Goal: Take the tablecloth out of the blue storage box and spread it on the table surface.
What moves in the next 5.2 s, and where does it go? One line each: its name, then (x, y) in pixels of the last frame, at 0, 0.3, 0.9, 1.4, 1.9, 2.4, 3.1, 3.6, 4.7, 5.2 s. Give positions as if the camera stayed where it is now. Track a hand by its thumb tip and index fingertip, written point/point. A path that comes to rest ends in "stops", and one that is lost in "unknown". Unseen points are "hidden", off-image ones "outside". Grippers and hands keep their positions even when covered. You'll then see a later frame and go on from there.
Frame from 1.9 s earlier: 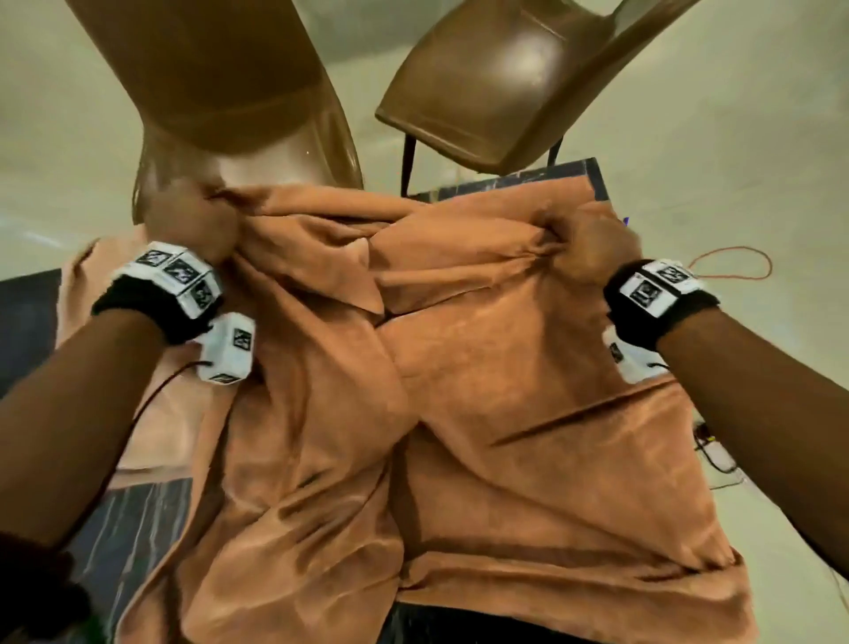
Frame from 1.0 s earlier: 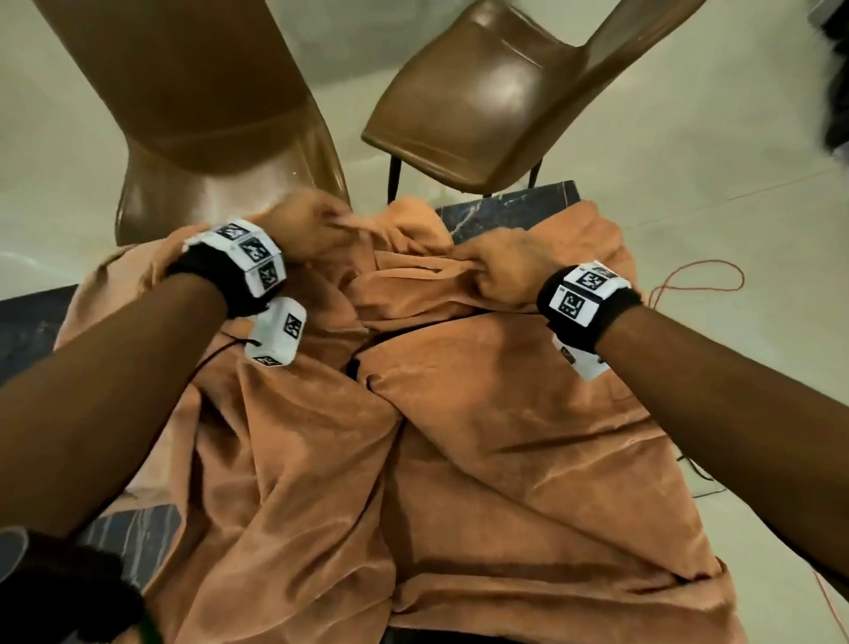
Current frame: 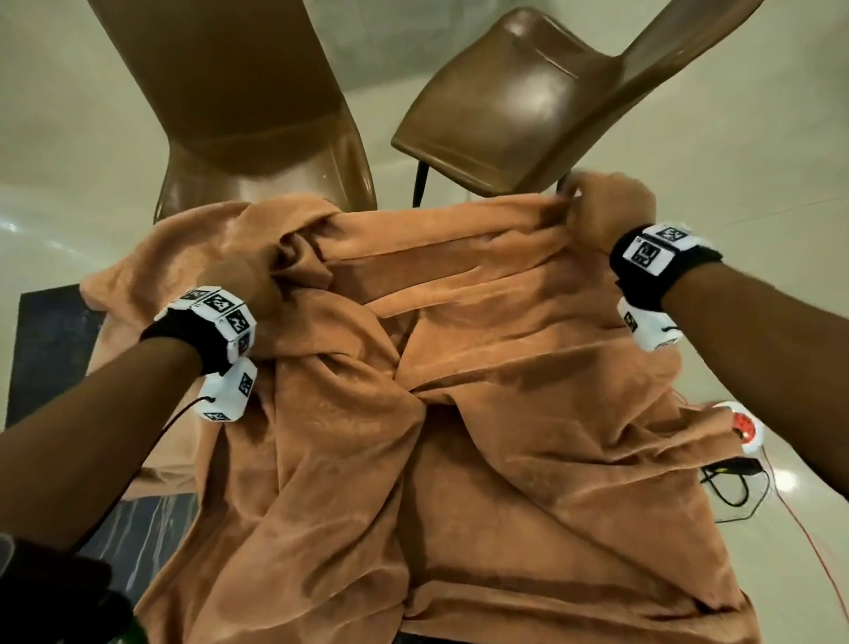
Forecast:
orange tablecloth: (431, 412) (427, 401) (432, 428) (443, 474) (399, 533) (360, 531) (270, 581) (267, 600) outside (115, 612)
left hand: (281, 285)/(282, 266) (202, 227)/(185, 202) (366, 582)/(313, 483) outside/(228, 636) outside outside/(194, 632) outside/(11, 643) outside outside outside
right hand: (571, 211)/(566, 200) (567, 180)/(572, 151) (476, 628)/(459, 550) outside/(473, 616) outside outside outside (13, 603)/(20, 575) outside outside

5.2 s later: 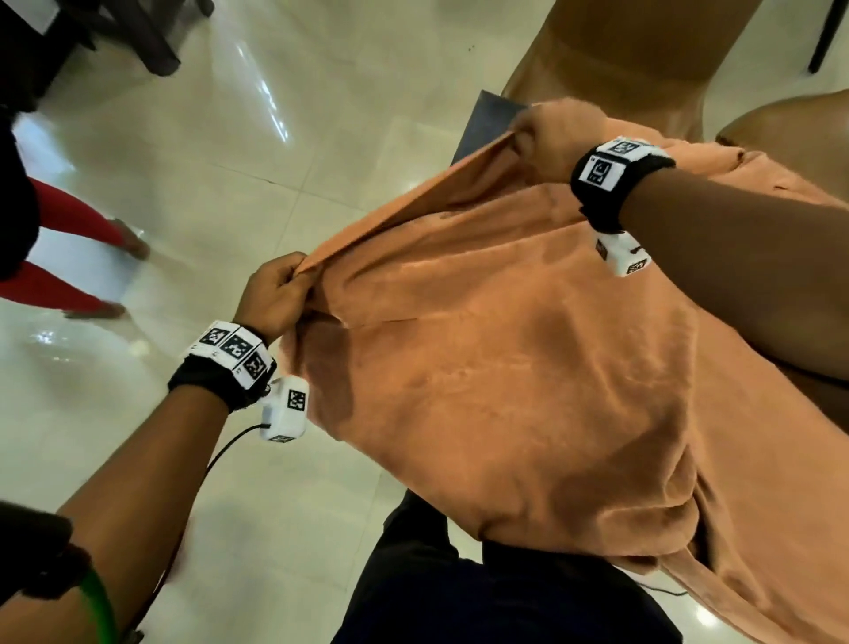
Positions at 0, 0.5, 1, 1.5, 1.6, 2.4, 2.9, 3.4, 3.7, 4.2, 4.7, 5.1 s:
orange tablecloth: (650, 365) (677, 342) (648, 326) (667, 351) (664, 356) (640, 363) (646, 344) (639, 331) (652, 345) (630, 356) (672, 345) (685, 352)
left hand: (317, 266)/(305, 293) (440, 186)/(425, 208) (372, 105)/(379, 111) (414, 277)/(401, 303) (406, 277)/(393, 304) (434, 230)/(414, 213) (485, 122)/(465, 118) (421, 89)/(403, 79) (458, 166)/(438, 187) (367, 164)/(350, 185) (371, 365)/(370, 394) (313, 389)/(300, 408)
right hand: (511, 136)/(519, 142) (456, 155)/(475, 156) (520, 12)/outside (545, 186)/(541, 159) (565, 201)/(566, 175) (636, 258)/(635, 245) (702, 188)/(722, 155) (708, 186)/(734, 169) (667, 212)/(689, 185) (639, 242)/(667, 210) (613, 331)/(624, 299) (621, 401)/(633, 363)

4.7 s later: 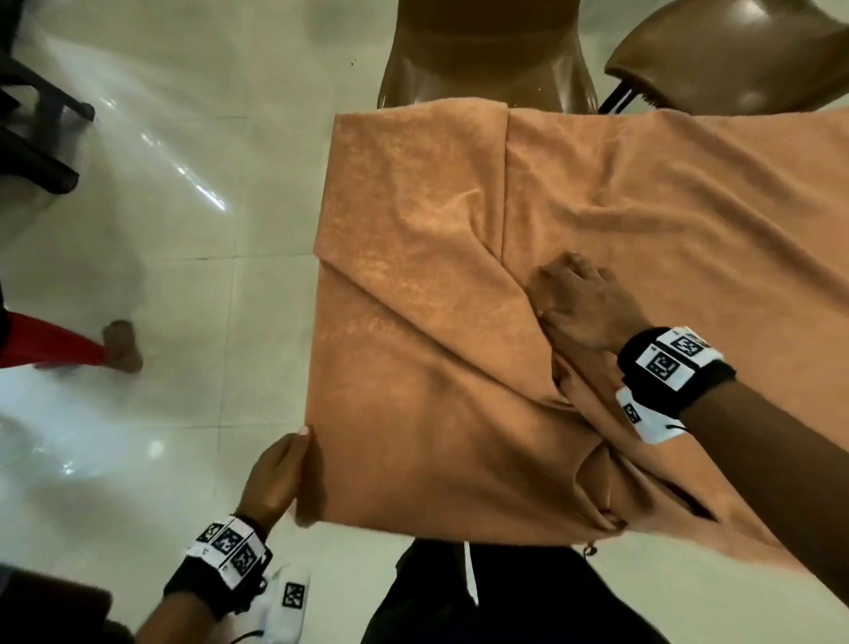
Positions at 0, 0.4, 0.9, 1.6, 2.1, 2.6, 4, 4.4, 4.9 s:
orange tablecloth: (597, 305) (609, 310) (615, 326) (660, 340) (681, 354) (679, 330) (775, 289) (677, 301) (637, 261)
left hand: (308, 428)/(319, 456) (259, 472)/(258, 492) (421, 527)/(397, 476) (306, 559)/(332, 513) (554, 555)/(518, 519) (731, 511)/(710, 465) outside (833, 269)/(808, 210) outside
right hand: (536, 311)/(544, 271) (564, 381)/(571, 333) (577, 457)/(590, 401) (687, 577)/(698, 584) (699, 553)/(693, 544) (846, 485)/(847, 478) outside outside outside

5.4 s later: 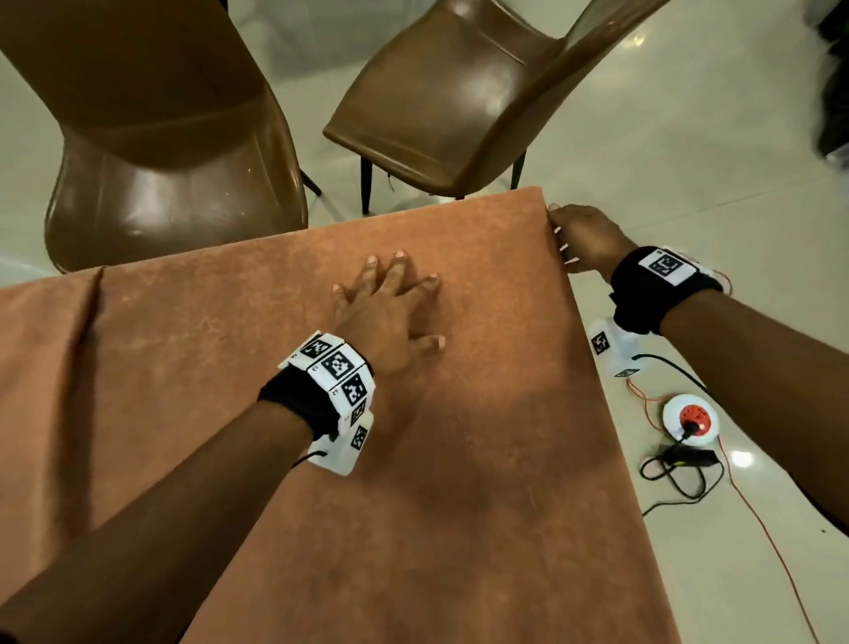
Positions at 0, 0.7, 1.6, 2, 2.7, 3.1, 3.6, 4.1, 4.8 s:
orange tablecloth: (252, 418) (245, 411) (276, 424) (243, 440) (246, 431) (315, 408) (340, 393) (348, 385) (232, 449)
left hand: (442, 335)/(435, 269) (491, 347)/(493, 281) (620, 613)/(646, 516) outside/(639, 612) outside/(483, 605) outside outside outside outside
right hand: (549, 207)/(543, 235) (545, 206)/(565, 230) (715, 558)/(719, 569) outside outside/(691, 640) outside/(268, 579) outside outside outside

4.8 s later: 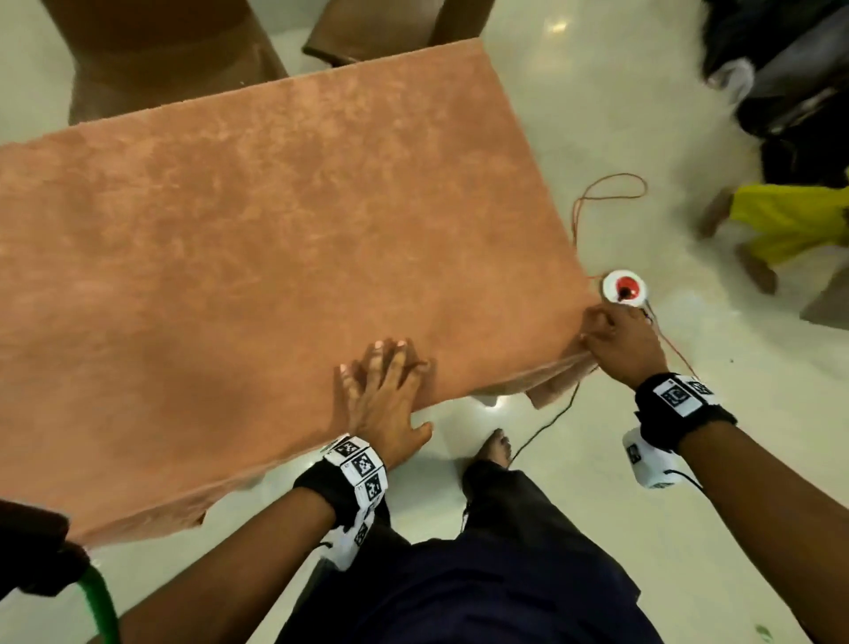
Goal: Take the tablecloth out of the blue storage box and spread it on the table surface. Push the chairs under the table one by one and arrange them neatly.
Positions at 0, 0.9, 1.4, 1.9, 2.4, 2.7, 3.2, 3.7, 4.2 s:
orange tablecloth: (265, 272) (274, 259) (281, 264) (316, 271) stops
brown leather chair: (398, 24) (398, 24) (398, 24) (398, 24) (398, 24) (398, 24) (427, 29) (426, 28) (489, 28)
left hand: (435, 422)/(425, 361) (541, 356)/(560, 288) (559, 306)/(545, 282) (561, 210)/(545, 205) (586, 74)/(587, 69) outside outside outside outside
right hand: (581, 337)/(592, 317) (583, 318)/(591, 315) (597, 300)/(601, 304) (643, 193)/(639, 197) (634, 25)/(631, 26) outside outside outside outside

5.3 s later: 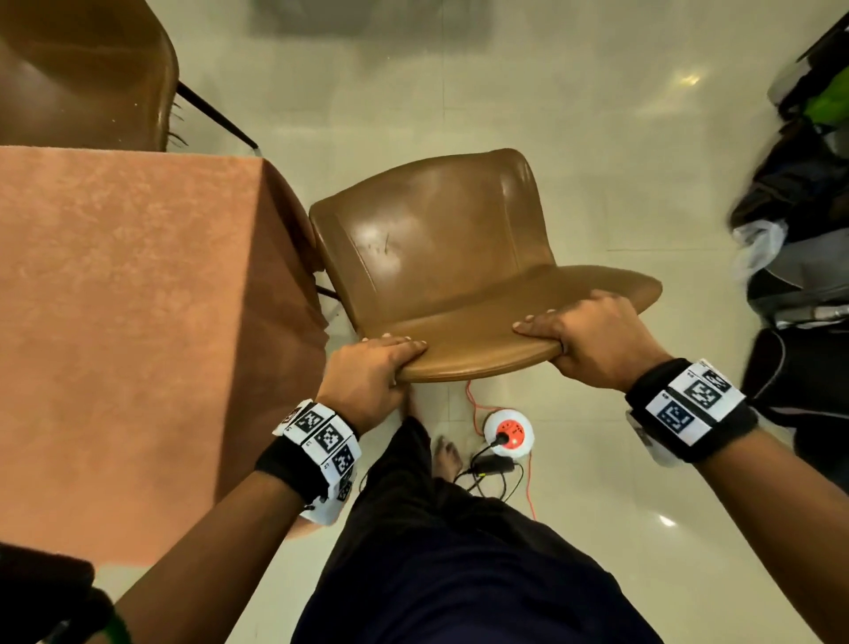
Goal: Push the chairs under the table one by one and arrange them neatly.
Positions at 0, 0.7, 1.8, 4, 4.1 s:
brown leather chair: (458, 272) (517, 266) (560, 305) hidden hidden
left hand: (398, 398)/(421, 355) (514, 341)/(495, 328) (414, 246)/(390, 247) unknown
right hand: (550, 346)/(521, 334) (695, 310)/(726, 284) (690, 299)/(736, 293) unknown

